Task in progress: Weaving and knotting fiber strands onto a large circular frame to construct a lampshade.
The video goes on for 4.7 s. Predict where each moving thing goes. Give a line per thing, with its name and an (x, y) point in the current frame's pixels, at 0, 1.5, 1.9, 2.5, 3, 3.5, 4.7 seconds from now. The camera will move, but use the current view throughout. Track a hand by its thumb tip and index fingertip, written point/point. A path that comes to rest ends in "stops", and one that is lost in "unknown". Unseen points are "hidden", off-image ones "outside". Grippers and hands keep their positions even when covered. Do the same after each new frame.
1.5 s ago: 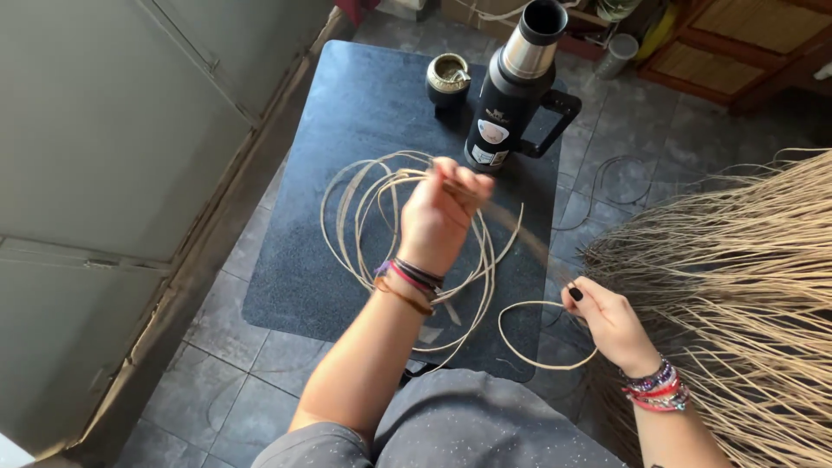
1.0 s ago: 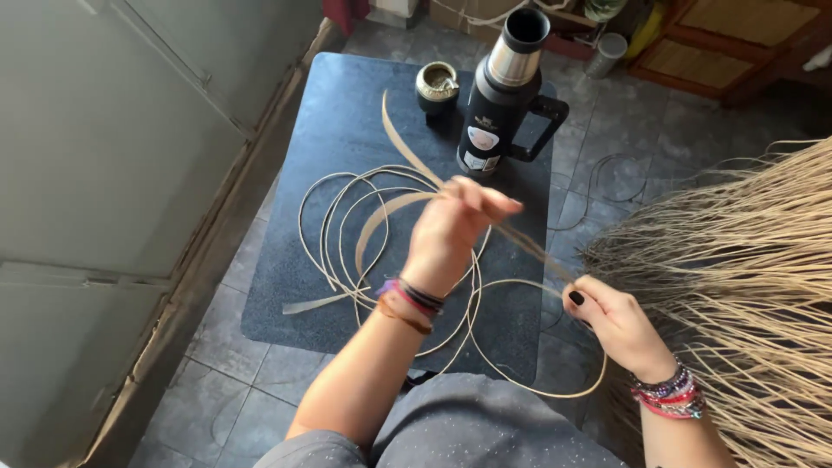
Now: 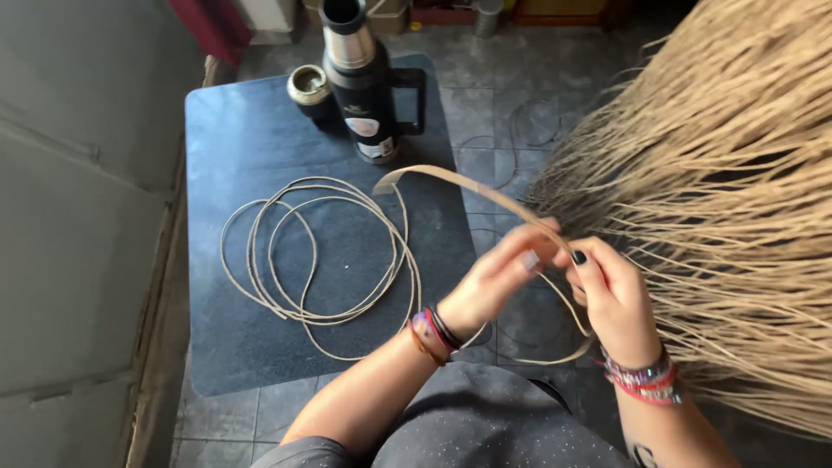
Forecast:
long tan fiber strand: (553, 237) outside outside outside outside outside outside
left hand: (536, 264)/(558, 239) outside outside outside outside outside outside
right hand: (582, 254)/(557, 262) outside outside outside outside outside outside

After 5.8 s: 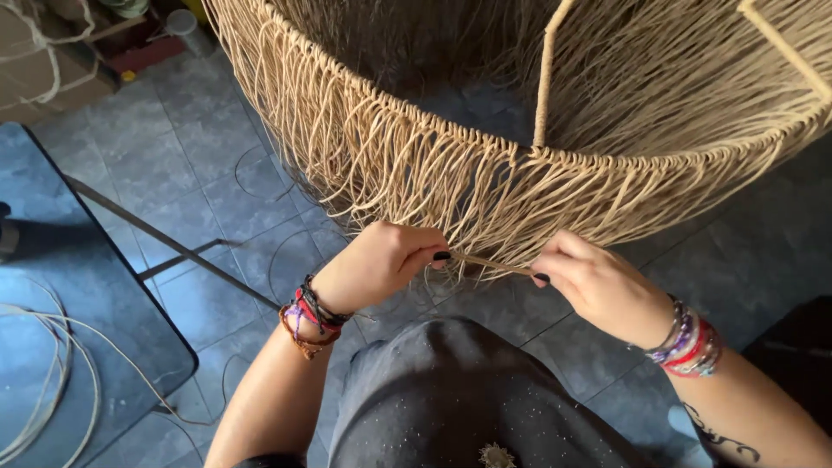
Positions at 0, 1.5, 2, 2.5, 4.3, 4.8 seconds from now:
long tan fiber strand: (494, 265) (507, 169) (519, 181) (534, 203) (510, 181) (512, 188)
left hand: (436, 250)/(452, 250) (515, 212)/(511, 187) (511, 216)/(505, 229) (538, 186)/(537, 184) (465, 193)/(498, 138) (483, 182)/(504, 159)
right hand: (550, 277)/(531, 273) (527, 141)/(527, 153) (554, 198)/(549, 158) (535, 228)/(539, 223) (520, 214)/(499, 217) (513, 218)/(499, 216)

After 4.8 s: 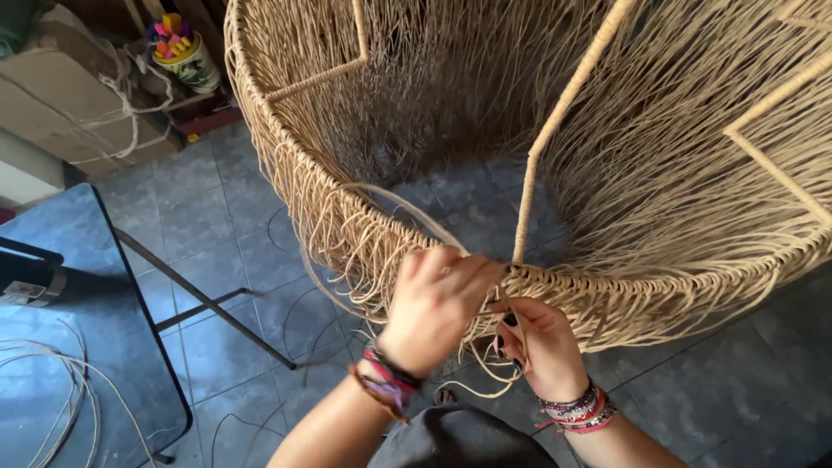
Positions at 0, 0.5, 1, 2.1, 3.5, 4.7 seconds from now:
long tan fiber strand: (501, 286) (506, 292) (502, 288) (505, 272) (480, 283) hidden
left hand: (467, 282)/(488, 261) (419, 288)/(423, 258) (362, 278)/(378, 248) (491, 210)/(499, 217) (446, 313)/(448, 343) (52, 448)/(46, 426)
right hand: (504, 312)/(491, 308) (510, 313)/(496, 303) (510, 306)/(491, 299) (515, 327)/(503, 319) (504, 276)/(508, 270) (182, 423)/(136, 422)

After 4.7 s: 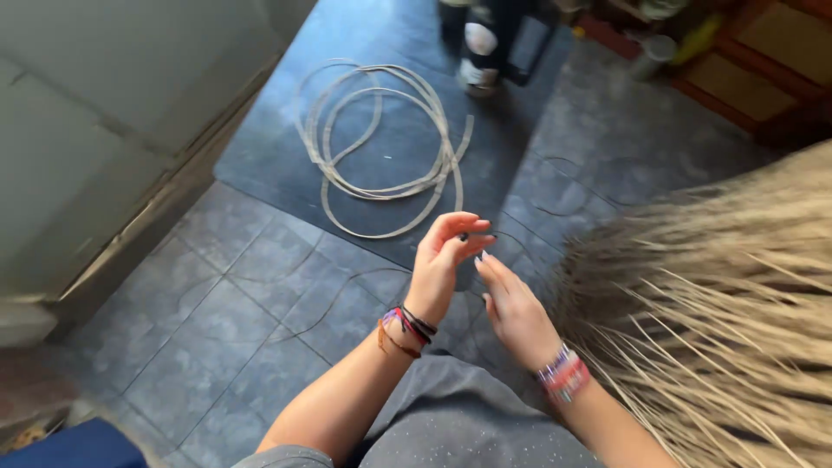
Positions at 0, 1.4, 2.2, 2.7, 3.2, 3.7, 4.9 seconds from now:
long tan fiber strand: (422, 175) (431, 124) (484, 156) (510, 250) (535, 282) (607, 287) outside
left hand: (466, 243)/(476, 224) (460, 155)/(469, 157) (499, 198)/(504, 213) (497, 156)/(505, 178) (512, 171)/(533, 171) (571, 286)/(602, 281) outside
right hand: (493, 300)/(480, 267) (459, 174)/(465, 119) (506, 203)/(509, 153) (555, 245)/(532, 239) (565, 284)/(544, 276) (601, 312)/(574, 304) outside

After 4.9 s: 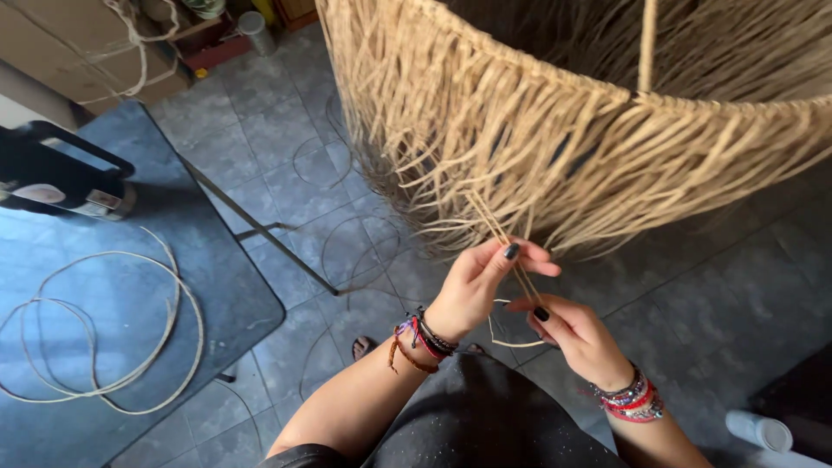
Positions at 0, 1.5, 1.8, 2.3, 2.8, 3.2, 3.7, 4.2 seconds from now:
long tan fiber strand: (526, 286) (625, 300) (619, 309) (607, 300) (601, 295) (576, 268) (583, 242) (626, 13)
left hand: (508, 246)/(542, 254) (514, 292)/(513, 269) (583, 314)/(588, 313) (587, 313)/(587, 280) (601, 313)/(600, 259) (527, 263)/(533, 258) (525, 223)/(535, 205) (601, 161)/(617, 119)
right hand: (538, 310)/(514, 308) (703, 311)/(685, 314) (650, 310)/(640, 313) (622, 301)/(608, 299) (603, 299)/(588, 294) (632, 284)/(608, 276) (644, 257)/(628, 247) (685, 25)/outside

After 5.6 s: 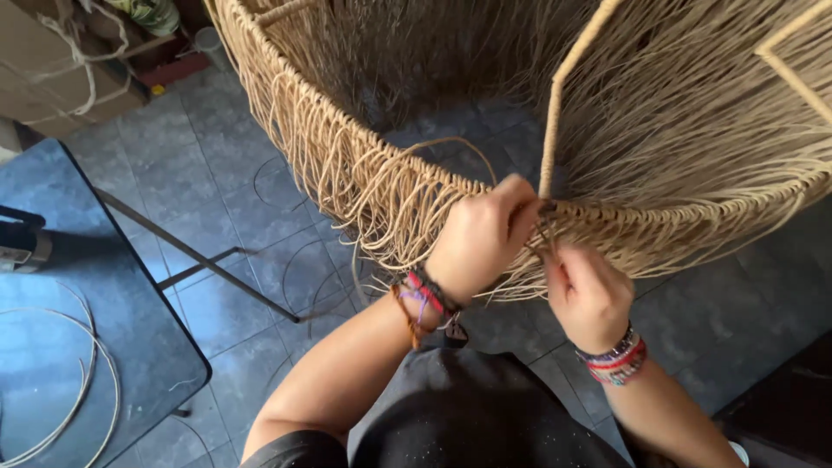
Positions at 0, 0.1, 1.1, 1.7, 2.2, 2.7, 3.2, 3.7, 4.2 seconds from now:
long tan fiber strand: (539, 234) (543, 233) (515, 234) (509, 226) (510, 231) (510, 232) (512, 226) (510, 221) (507, 238)
left hand: (534, 212)/(531, 205) (536, 203)/(530, 189) (464, 214)/(470, 206) (369, 206)/(384, 186) (438, 234)/(450, 198) (470, 229)/(487, 221) (414, 224)/(423, 205) (513, 201)/(524, 199) (502, 217)/(493, 209)
right hand: (551, 252)/(551, 256) (557, 241)/(562, 228) (512, 268)/(504, 269) (507, 264)/(493, 265) (514, 262)/(490, 264) (516, 263)/(494, 258) (527, 260)/(500, 255) (535, 251)/(518, 222) (532, 259)/(527, 249)

